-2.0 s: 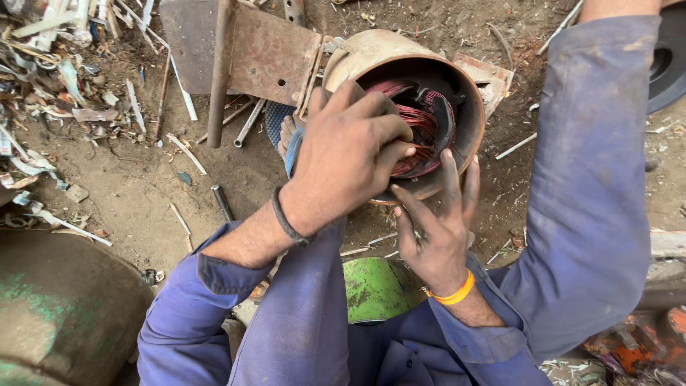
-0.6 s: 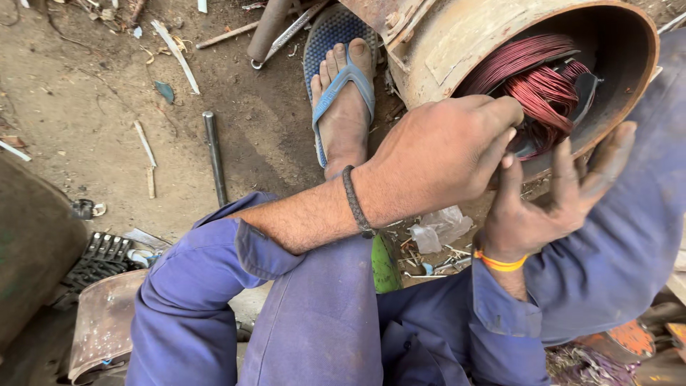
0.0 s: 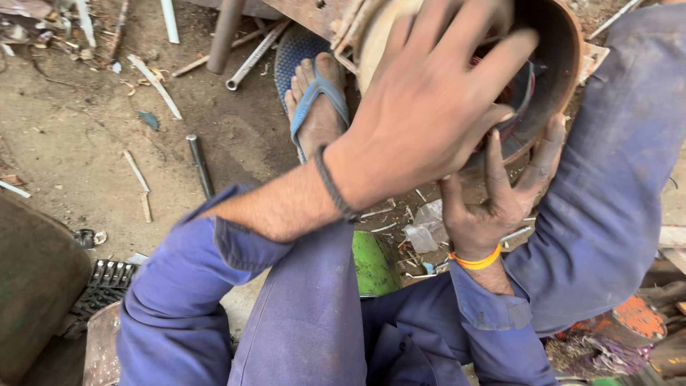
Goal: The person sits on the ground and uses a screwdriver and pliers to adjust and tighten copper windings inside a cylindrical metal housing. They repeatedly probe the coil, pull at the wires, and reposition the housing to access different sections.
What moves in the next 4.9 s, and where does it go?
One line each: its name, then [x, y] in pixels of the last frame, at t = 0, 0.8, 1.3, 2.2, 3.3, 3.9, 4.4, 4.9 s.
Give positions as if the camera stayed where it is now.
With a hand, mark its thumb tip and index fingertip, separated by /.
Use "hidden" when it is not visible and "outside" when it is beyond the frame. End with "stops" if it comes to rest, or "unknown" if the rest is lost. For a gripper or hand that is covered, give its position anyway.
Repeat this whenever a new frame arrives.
left hand: [490, 123]/[515, 49] [492, 108]/outside [466, 159]/[495, 121] [465, 132]/[473, 130] [462, 214]/[460, 143] [411, 171]/[437, 123] [484, 134]/[495, 96] [444, 179]/[470, 138]
right hand: [447, 168]/[484, 132] [432, 173]/[457, 139] [436, 172]/[461, 134] [490, 120]/[494, 113] [480, 130]/[487, 121] [439, 171]/[445, 140] [488, 138]/[506, 123] [523, 103]/[553, 90]

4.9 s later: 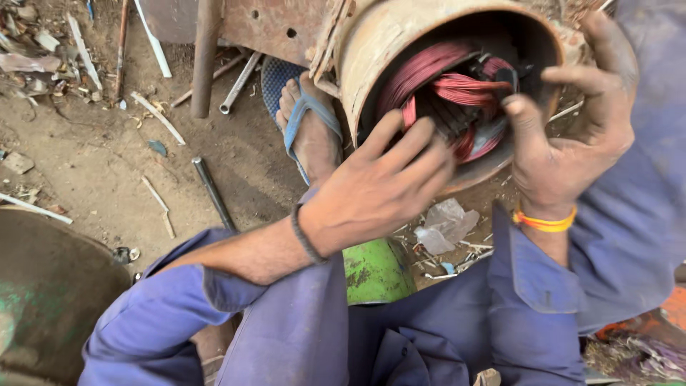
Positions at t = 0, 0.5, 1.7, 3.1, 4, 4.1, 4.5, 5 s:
cylindrical metal motor housing with copper windings: [450, 88] [452, 81] [454, 72] [445, 68] [438, 79] [438, 76] [440, 72] [442, 79]
left hand: [426, 190]/[448, 146] [428, 181]/[453, 145] [431, 184]/[461, 140] [450, 182]/[437, 112] [432, 160]/[436, 118] [438, 147]/[453, 84] [434, 143]/[450, 91] [392, 165]/[406, 149]
right hand: [509, 103]/[541, 85] [505, 135]/[515, 119] [438, 197]/[456, 149] [462, 150]/[462, 115] [466, 88]/[475, 70] [470, 94]/[479, 75] [479, 93]/[486, 73] [515, 176]/[519, 169]

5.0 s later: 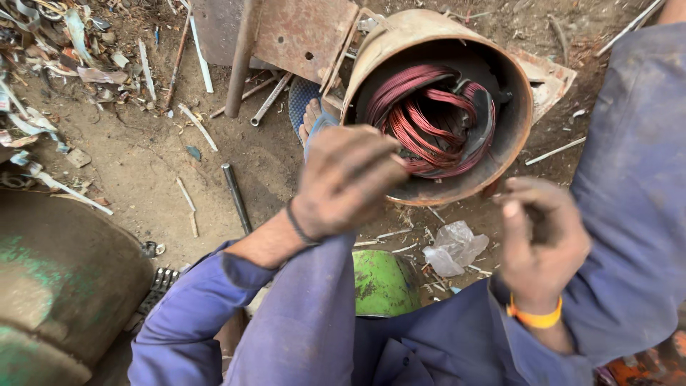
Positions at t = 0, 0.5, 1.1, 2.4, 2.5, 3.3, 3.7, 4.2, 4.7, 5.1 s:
cylindrical metal motor housing with copper windings: [436, 105] [437, 108] [437, 115] [455, 133] [455, 133] [451, 124] [457, 114] [465, 118] [446, 123] [447, 136]
left hand: [392, 178]/[401, 163] [362, 128]/[337, 87] [365, 110]/[335, 132] [475, 147]/[487, 127] [479, 146]/[489, 127] [493, 164]/[497, 136] [460, 198]/[449, 182] [454, 203]/[440, 186] [437, 187]/[445, 165] [424, 180]/[449, 153]
right hand: [508, 197]/[513, 191] [487, 176]/[509, 136] [459, 181]/[488, 152] [493, 170]/[512, 135] [493, 170]/[516, 131] [488, 184]/[532, 127] [507, 181]/[536, 129] [509, 179]/[536, 134] [474, 184]/[573, 133] [440, 192]/[518, 139]

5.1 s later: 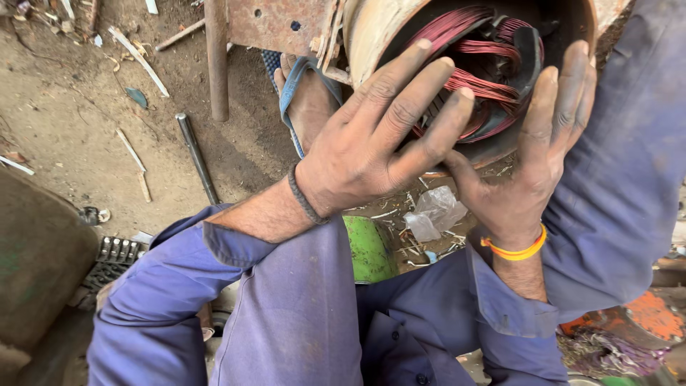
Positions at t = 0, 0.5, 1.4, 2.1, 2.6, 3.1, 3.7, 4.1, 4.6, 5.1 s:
cylindrical metal motor housing with copper windings: [472, 64] [485, 78] [471, 60] [471, 62] [475, 63] [469, 60] [474, 56] [464, 57] [467, 48] [482, 47]
dark insulation strip: [527, 56] [527, 56] [527, 56] [527, 56] [527, 56] [527, 56] [527, 56] [527, 56] [598, 95] hidden
left hand: [428, 127]/[470, 89] [494, 103]/[503, 28] [429, 102]/[482, 36] [447, 113]/[502, 62] [450, 110]/[504, 72] [447, 127]/[481, 61] [374, 141]/[362, 123] [380, 139]/[369, 119] [369, 142]/[368, 119] [385, 118]/[380, 97]
right hand: [439, 146]/[548, 77] [442, 142]/[532, 69] [475, 121]/[535, 53] [446, 126]/[540, 60] [459, 126]/[544, 61] [471, 123]/[544, 52] [515, 122]/[545, 87] [567, 73]/[567, 28] [578, 105]/[586, 94] [648, 175]/outside

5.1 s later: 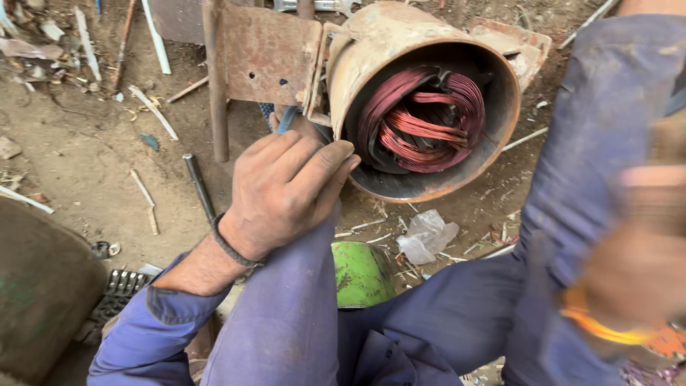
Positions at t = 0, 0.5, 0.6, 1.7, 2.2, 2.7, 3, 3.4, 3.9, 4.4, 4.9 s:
cylindrical metal motor housing with copper windings: [424, 102] [421, 97] [420, 96] [432, 100] [419, 101] [426, 108] [426, 114] [427, 119] [429, 119] [427, 107] [402, 94]
dark insulation strip: [370, 145] hidden hidden [402, 175] [372, 206] [386, 140] [393, 111] [409, 102] [420, 91] [423, 94] [409, 85]
left hand: [354, 159]/[347, 144] [363, 147]/[356, 129] [362, 132]/[359, 114] [385, 116]/[392, 81] [381, 148]/[393, 119] [378, 139]/[397, 88] [372, 154]/[380, 120] [380, 147]/[386, 99] [397, 132]/[394, 114] [412, 147]/[414, 126] [390, 137]/[398, 109]
right hand: [570, 198]/[662, 158] [390, 148]/[382, 121] [392, 155]/[384, 135] [400, 160]/[393, 139] [398, 156]/[406, 137] [402, 143]/[403, 136] [396, 141]/[397, 134] [397, 149]/[399, 139] [398, 150]/[419, 134] [404, 150]/[422, 140] [439, 85]/[437, 52]

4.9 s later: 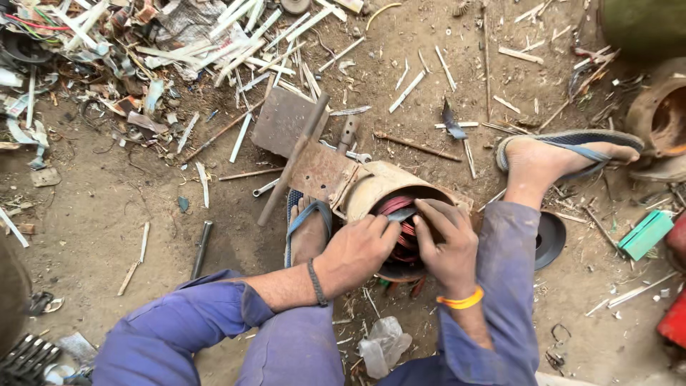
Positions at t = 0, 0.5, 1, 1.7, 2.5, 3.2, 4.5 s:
cylindrical metal motor housing with copper windings: [399, 218] [402, 219] [405, 218] [403, 219] [403, 219] [408, 223] [412, 227]
dark insulation strip: [401, 214] [401, 227] [399, 231] [406, 226] [410, 223] [400, 226] [400, 226]
left hand: [386, 241]/[394, 226] [380, 256]/[379, 245] [377, 255]/[383, 235] [381, 248]/[383, 237] [379, 246]/[390, 222] [371, 255]/[363, 196] [387, 256]/[391, 209]
right hand: [420, 217]/[421, 201] [426, 226]/[414, 213] [421, 236]/[399, 220] [440, 228]/[425, 221] [432, 228]/[426, 221] [374, 266]/[411, 240] [435, 232]/[447, 217]

